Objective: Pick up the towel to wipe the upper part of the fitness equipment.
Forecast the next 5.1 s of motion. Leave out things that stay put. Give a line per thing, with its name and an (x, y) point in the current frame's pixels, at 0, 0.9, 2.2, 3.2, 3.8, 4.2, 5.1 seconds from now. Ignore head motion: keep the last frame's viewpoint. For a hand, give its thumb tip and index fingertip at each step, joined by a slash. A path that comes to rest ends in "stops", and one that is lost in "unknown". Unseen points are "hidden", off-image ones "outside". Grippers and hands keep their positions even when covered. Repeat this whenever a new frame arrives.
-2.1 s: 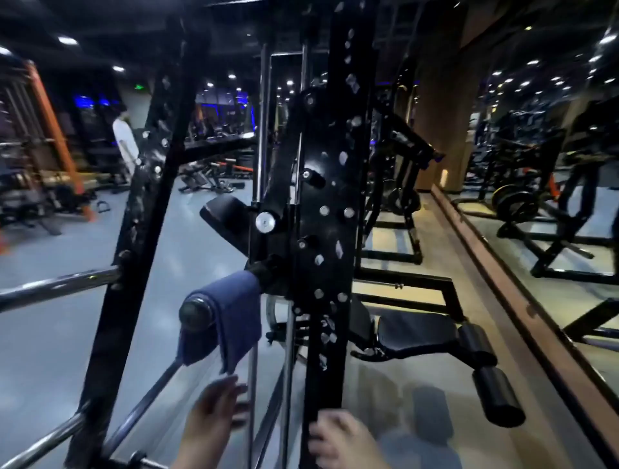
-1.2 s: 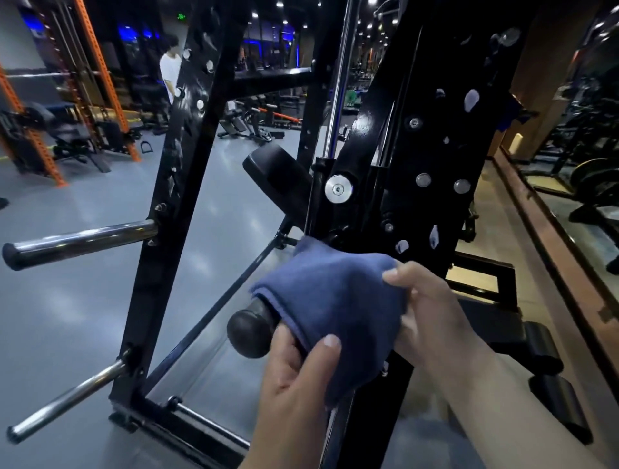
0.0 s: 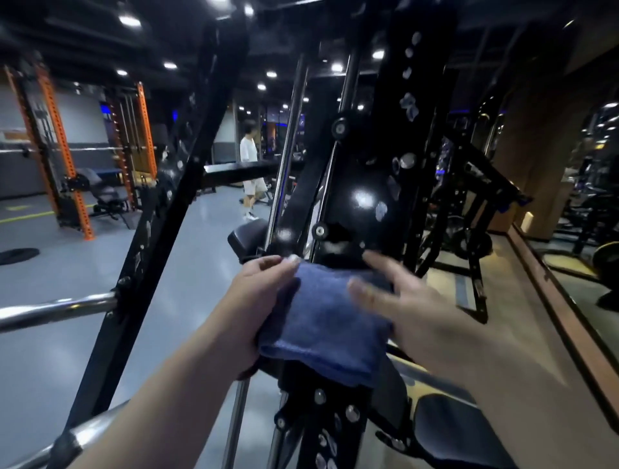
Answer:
blue towel: (324, 324) (417, 86) (429, 37) (432, 36) (427, 36) (421, 20) (414, 58)
left hand: (309, 263)/(305, 271) (358, 90)/(363, 70) (380, 25)/outside (386, 29)/outside (385, 48)/(382, 2) (385, 46)/(378, 8) (395, 79)/(383, 43)
right hand: (344, 286)/(349, 256) (404, 99)/(415, 43) (407, 36)/(404, 12) (415, 31)/(412, 7) (413, 27)/outside (399, 1)/outside (405, 55)/(391, 36)

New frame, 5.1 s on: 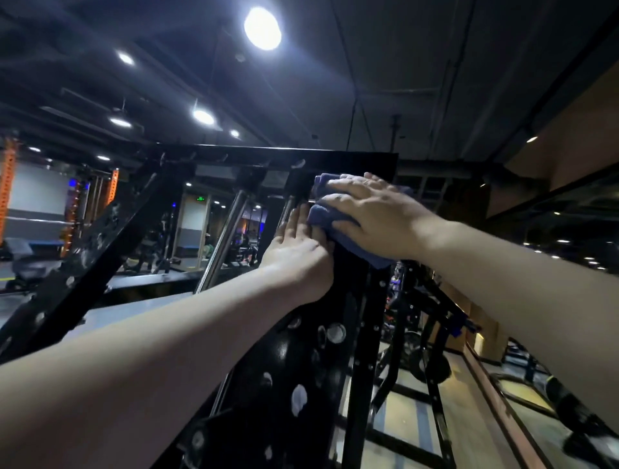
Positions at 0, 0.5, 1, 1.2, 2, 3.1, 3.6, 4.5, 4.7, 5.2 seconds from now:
blue towel: (350, 218) (345, 223) (341, 256) (351, 214) (356, 169) (344, 214) (343, 240) (326, 296) (328, 265) (329, 304)
left hand: (325, 242)/(315, 206) (331, 292)/(307, 237) (304, 326)/(289, 284) (321, 295)/(303, 243) (339, 214)/(316, 177) (315, 268)/(301, 229) (293, 289)/(282, 271) (264, 313)/(268, 266) (261, 316)/(266, 263) (250, 347)/(246, 281)
right hand: (334, 224)/(323, 201) (330, 226)/(324, 196) (321, 277)/(311, 248) (343, 226)/(342, 204) (331, 189)/(326, 149) (340, 215)/(328, 185) (338, 244)/(326, 210) (319, 304)/(313, 275) (324, 273)/(320, 240) (319, 311)/(314, 277)

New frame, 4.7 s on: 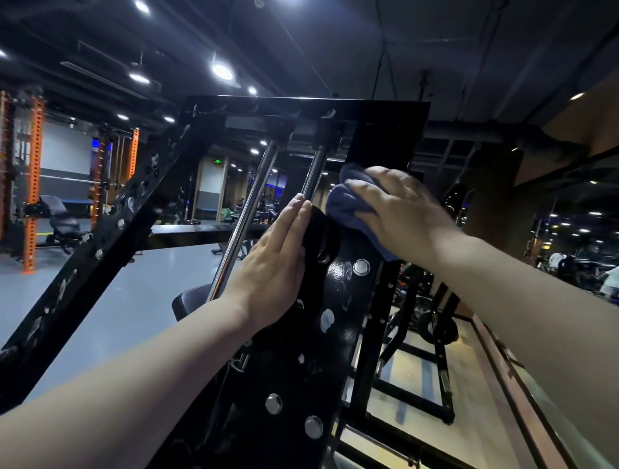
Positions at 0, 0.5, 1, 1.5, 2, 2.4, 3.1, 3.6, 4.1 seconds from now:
blue towel: (358, 208) (358, 242) (344, 284) (330, 303) (318, 318) (325, 297) (323, 299) (326, 311) (312, 349)
left hand: (297, 249)/(303, 203) (288, 274)/(287, 216) (278, 308)/(285, 258) (272, 328)/(260, 290) (260, 354)/(258, 307) (270, 316)/(267, 276) (273, 326)/(261, 286) (281, 384)/(236, 345) (281, 412)/(259, 371)
right hand: (354, 214)/(350, 185) (348, 247)/(344, 219) (338, 303)/(330, 267) (327, 321)/(314, 282) (327, 331)/(303, 299) (331, 317)/(313, 276) (330, 320)/(314, 279) (316, 337)/(308, 293) (304, 378)/(292, 340)

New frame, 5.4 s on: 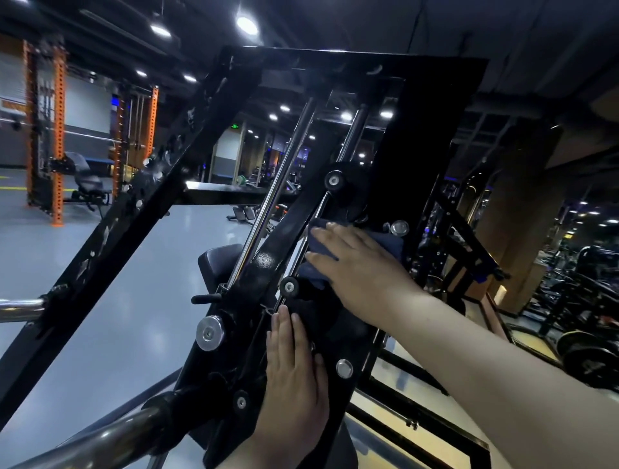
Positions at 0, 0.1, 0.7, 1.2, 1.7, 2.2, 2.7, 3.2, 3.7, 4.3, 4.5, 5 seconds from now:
blue towel: (348, 251) (355, 255) (372, 260) (417, 226) (369, 271) (347, 313) (343, 325) (341, 307) (325, 358) (309, 449) (323, 407) (311, 426)
left hand: (318, 356)/(296, 313) (319, 357)/(299, 314) (315, 351)/(297, 311) (317, 354)/(298, 313) (325, 336)/(297, 305) (314, 349)/(294, 311) (312, 366)/(288, 326) (311, 372)/(288, 335) (326, 367)/(300, 332) (300, 461)/(282, 416) (325, 418)/(308, 373) (305, 432)/(284, 400)
right hand: (341, 278)/(319, 255) (355, 279)/(334, 252) (361, 288)/(354, 239) (403, 227)/(402, 200) (354, 300)/(350, 255) (348, 346)/(326, 299) (348, 350)/(327, 306) (350, 333)/(338, 295) (338, 418)/(310, 327) (338, 361)/(317, 323) (334, 360)/(317, 326) (324, 367)/(313, 324)

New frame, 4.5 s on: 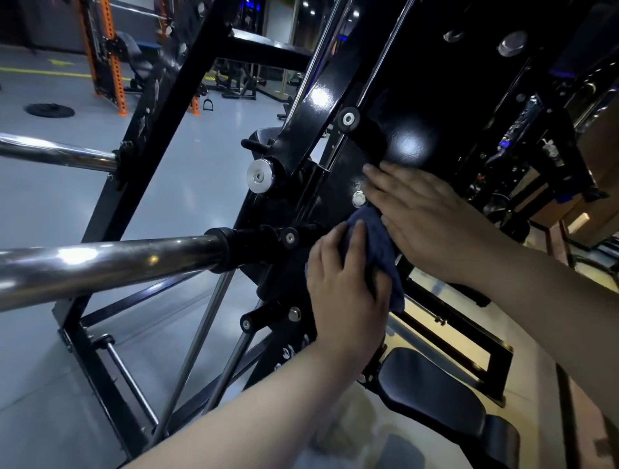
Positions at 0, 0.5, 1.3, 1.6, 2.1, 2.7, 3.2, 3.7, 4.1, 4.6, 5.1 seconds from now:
blue towel: (368, 256) (353, 273) (330, 299) (335, 295) (326, 308) (328, 290) (330, 273) (332, 297) (319, 342) (332, 340) (318, 316)
left hand: (368, 265)/(355, 226) (347, 275)/(328, 250) (323, 297)/(308, 272) (326, 291)/(314, 263) (322, 297)/(301, 278) (337, 289)/(338, 260) (339, 269)/(339, 241) (336, 292)/(328, 262) (313, 341)/(301, 312) (319, 337)/(320, 311) (298, 306)/(283, 294)
right hand: (386, 213)/(370, 181) (373, 221)/(366, 177) (373, 228)/(358, 188) (371, 226)/(354, 190) (359, 211)/(350, 181) (368, 215)/(351, 183) (370, 213)/(352, 181) (364, 221)/(350, 185) (360, 226)/(348, 192) (358, 225)/(348, 193) (365, 231)/(352, 191)

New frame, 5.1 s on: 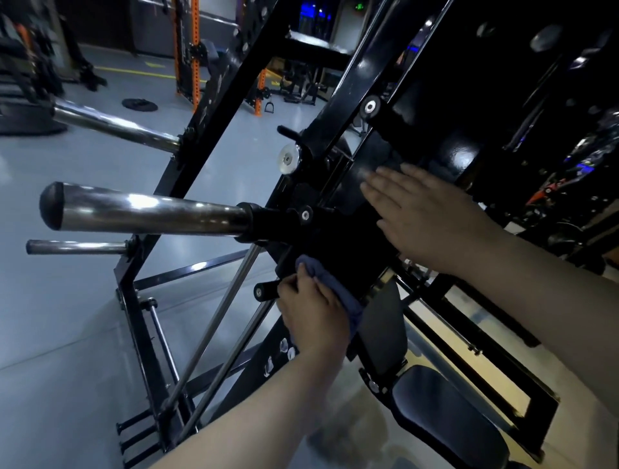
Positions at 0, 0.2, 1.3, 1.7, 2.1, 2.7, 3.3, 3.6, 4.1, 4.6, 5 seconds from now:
blue towel: (329, 293) (383, 255) (388, 200) (362, 201) (329, 237) (388, 222) (432, 113) (453, 49) (478, 98) outside outside
left hand: (311, 279)/(301, 268) (376, 239)/(363, 215) (368, 186)/(364, 174) (393, 191)/(376, 158) (371, 175)/(346, 179) (417, 173)/(432, 165) (427, 127)/(458, 79) (433, 102)/(444, 55) (447, 113)/(465, 81) (515, 68)/(511, 36) (587, 36)/outside
right hand: (381, 213)/(375, 175) (408, 192)/(415, 138) (431, 174)/(435, 125) (434, 173)/(438, 123) (431, 174)/(436, 125) (453, 163)/(437, 131) (441, 162)/(445, 121) (445, 90)/(439, 73) (487, 127)/(474, 105) (567, 7)/outside outside

